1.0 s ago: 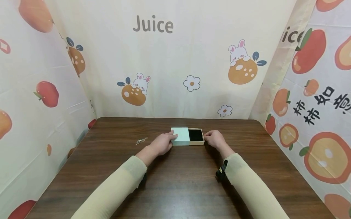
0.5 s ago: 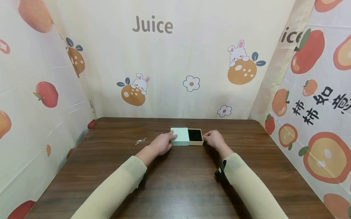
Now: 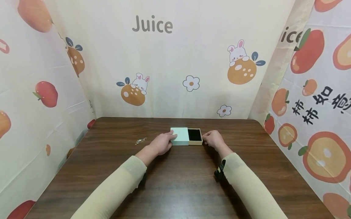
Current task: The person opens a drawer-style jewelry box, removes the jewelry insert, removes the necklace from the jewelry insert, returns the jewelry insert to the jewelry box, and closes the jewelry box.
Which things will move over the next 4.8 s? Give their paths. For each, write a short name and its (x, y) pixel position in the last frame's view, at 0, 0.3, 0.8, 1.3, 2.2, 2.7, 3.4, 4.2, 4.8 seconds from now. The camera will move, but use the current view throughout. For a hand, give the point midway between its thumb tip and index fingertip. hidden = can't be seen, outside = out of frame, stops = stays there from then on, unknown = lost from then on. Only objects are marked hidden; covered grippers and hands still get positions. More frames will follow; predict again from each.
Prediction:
right hand: (203, 139) (203, 139) (202, 139) (201, 139) (197, 139) (195, 138) (193, 139) (191, 139) (190, 139)

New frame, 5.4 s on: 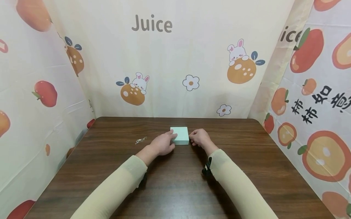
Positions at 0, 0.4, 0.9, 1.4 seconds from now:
light blue drawer-style jewelry box: (180, 136) (180, 135) (175, 129) (171, 122)
left hand: (176, 140) (180, 141) (184, 142) (179, 132)

